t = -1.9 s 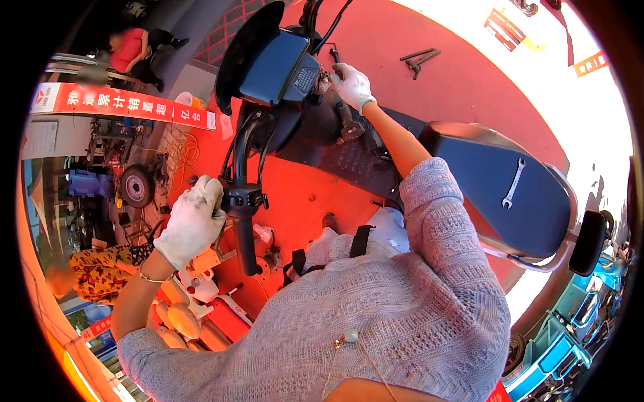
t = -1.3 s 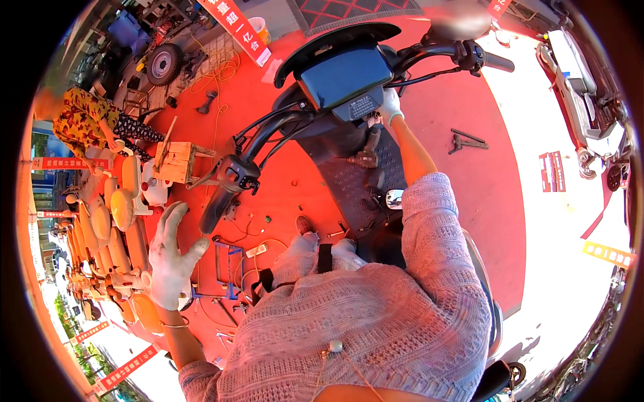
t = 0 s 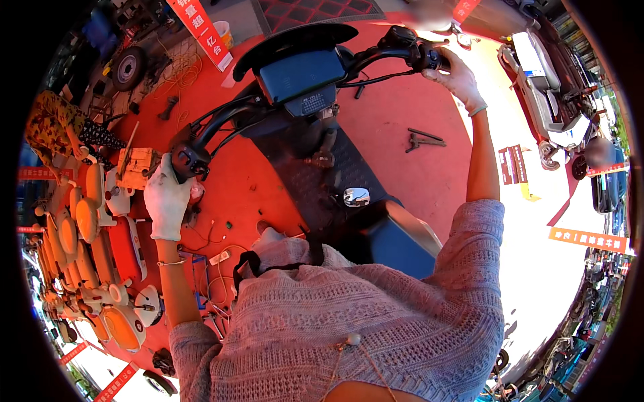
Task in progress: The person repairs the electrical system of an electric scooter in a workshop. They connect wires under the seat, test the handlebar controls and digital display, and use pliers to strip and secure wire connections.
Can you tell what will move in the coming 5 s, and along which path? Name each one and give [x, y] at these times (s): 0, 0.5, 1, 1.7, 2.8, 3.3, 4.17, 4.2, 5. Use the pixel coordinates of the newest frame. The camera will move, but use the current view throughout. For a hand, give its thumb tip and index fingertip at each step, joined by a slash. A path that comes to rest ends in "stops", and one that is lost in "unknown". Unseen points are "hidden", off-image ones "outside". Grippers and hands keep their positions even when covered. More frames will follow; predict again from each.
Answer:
left hand: [190, 176]/[171, 155] [199, 178]/[176, 160] [202, 181]/[177, 163] [215, 184]/[180, 159] [218, 173]/[183, 160] [218, 174]/[181, 161] [214, 174]/[183, 159] [214, 174]/[182, 159] [218, 177]/[181, 159]

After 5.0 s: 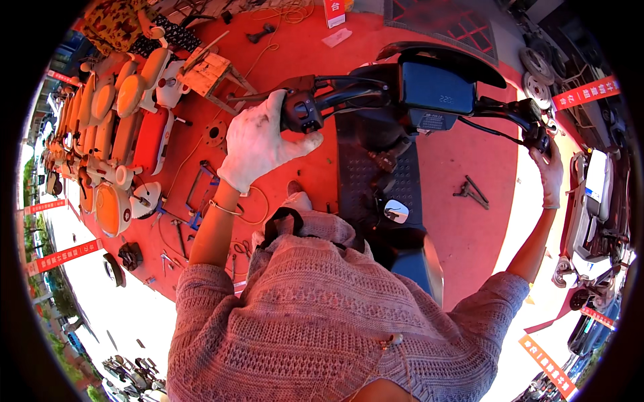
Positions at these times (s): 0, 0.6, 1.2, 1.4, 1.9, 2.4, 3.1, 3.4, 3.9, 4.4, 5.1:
left hand: [314, 137]/[281, 95] [309, 131]/[286, 97] [307, 127]/[277, 89] [305, 127]/[276, 89] [306, 127]/[284, 99] [304, 129]/[276, 93] [270, 134]/[259, 102] [270, 132]/[267, 84] [271, 131]/[268, 84] [268, 130]/[268, 83] [264, 129]/[265, 84]
right hand: [532, 148]/[546, 136] [528, 147]/[543, 133] [545, 144]/[544, 135] [543, 143]/[542, 134] [544, 144]/[544, 134] [545, 140]/[541, 132] [529, 154]/[529, 139] [528, 156]/[526, 141] [529, 155]/[529, 141] [531, 144]/[536, 132] [531, 142]/[538, 128]

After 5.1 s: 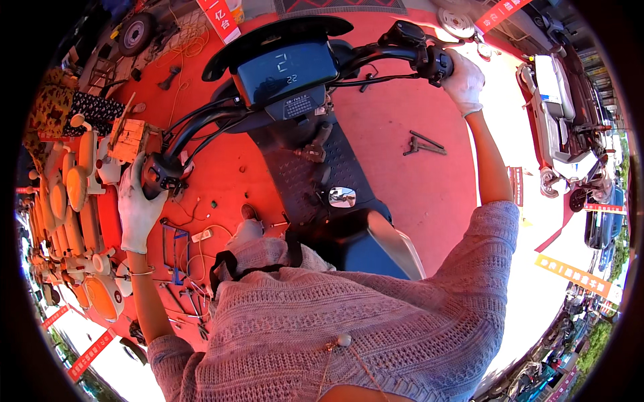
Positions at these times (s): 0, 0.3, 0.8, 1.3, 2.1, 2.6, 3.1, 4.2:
black throttle grip: [458, 71] [459, 71] [459, 63] [463, 62] [463, 64] [463, 69] [467, 72] [467, 58]
left hand: [159, 188]/[141, 152] [160, 187]/[142, 150] [163, 188]/[144, 151] [162, 185]/[143, 150] [159, 189]/[143, 151] [162, 186]/[146, 147] [168, 178]/[148, 152] [171, 180]/[148, 152]
right hand: [442, 71]/[444, 52] [444, 71]/[444, 53] [450, 62]/[438, 51] [451, 65]/[440, 52] [442, 73]/[440, 57] [446, 68]/[449, 48] [447, 71]/[446, 50] [455, 65]/[442, 49]

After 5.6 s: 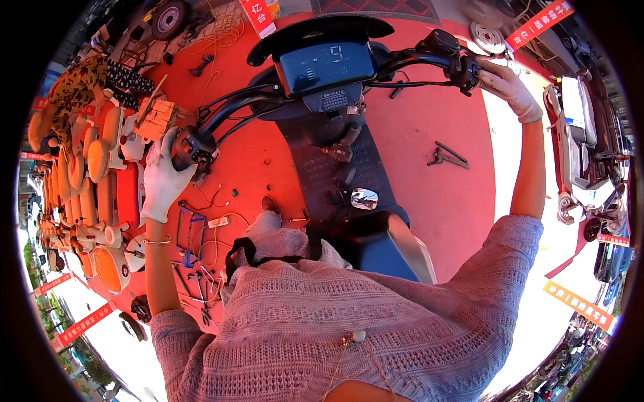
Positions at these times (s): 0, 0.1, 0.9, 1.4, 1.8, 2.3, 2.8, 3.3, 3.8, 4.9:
ignition key bunch: [355, 109] [355, 109] [355, 109] [361, 110] [369, 105] hidden hidden hidden hidden hidden
black throttle grip: [487, 77] [488, 77] [497, 87] [503, 93] hidden hidden hidden hidden hidden hidden
left hand: [189, 165]/[174, 128] [190, 164]/[174, 127] [188, 163]/[176, 125] [187, 165]/[173, 127] [199, 162]/[180, 125] [186, 150]/[194, 122] [190, 155]/[194, 138] [204, 66]/[211, 68] [252, 30]/[254, 34] [317, 87]/[325, 95]
right hand: [480, 72]/[470, 71] [480, 70]/[471, 70] [514, 73]/[497, 59] [354, 87]/[358, 85] [370, 97]/[374, 91] [357, 222]/[355, 219] [262, 186]/[259, 189] [250, 165]/[249, 166] [278, 86]/[283, 89] [310, 68]/[304, 89]

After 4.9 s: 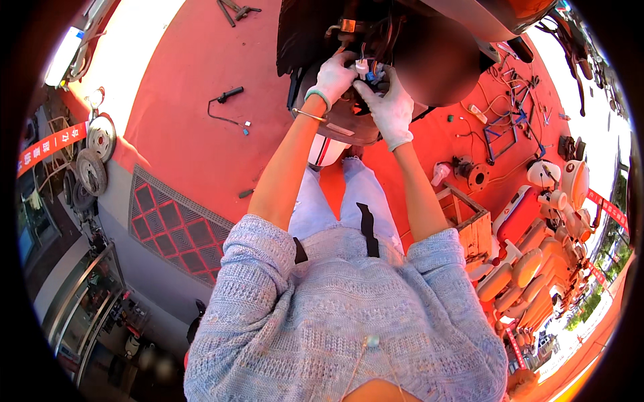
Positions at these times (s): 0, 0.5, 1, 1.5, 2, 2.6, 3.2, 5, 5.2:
left hand: [360, 70]/[355, 61] [359, 73]/[356, 67] [356, 69]/[350, 64] [357, 85]/[348, 74] [361, 74]/[353, 70] [358, 72]/[350, 62] [354, 70]/[350, 63] [365, 78]/[362, 70] [370, 81]/[367, 73]
right hand: [358, 87]/[384, 71] [370, 81]/[387, 76] [374, 71]/[379, 76] [375, 82]/[389, 89] [385, 83]/[382, 90] [390, 79]/[388, 80] [382, 67]/[381, 77] stops

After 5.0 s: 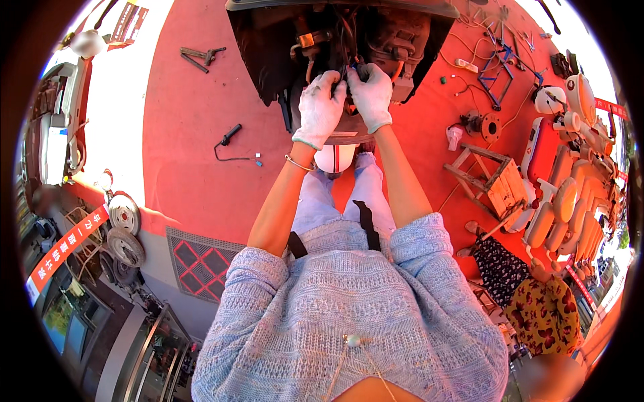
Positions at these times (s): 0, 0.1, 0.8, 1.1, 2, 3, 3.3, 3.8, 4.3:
wire bundle with connectors and black sleeve: [345, 75] [348, 74] [359, 80] [360, 83] [360, 82] [349, 77] [349, 74] [346, 64] [345, 68]
left hand: [342, 82]/[336, 76] [348, 83]/[342, 76] [344, 79]/[353, 67] [341, 83]/[357, 71] [351, 82]/[357, 69] [343, 84]/[335, 71] [346, 80]/[335, 66] [345, 69]/[337, 59] [337, 74]/[336, 65]
right hand: [349, 69]/[357, 74] [354, 69]/[357, 76] [369, 75]/[366, 77] [370, 77]/[373, 81] [364, 72]/[367, 73] [365, 67]/[361, 68] [363, 69]/[359, 59] [363, 66]/[365, 61] [353, 57]/[360, 73]

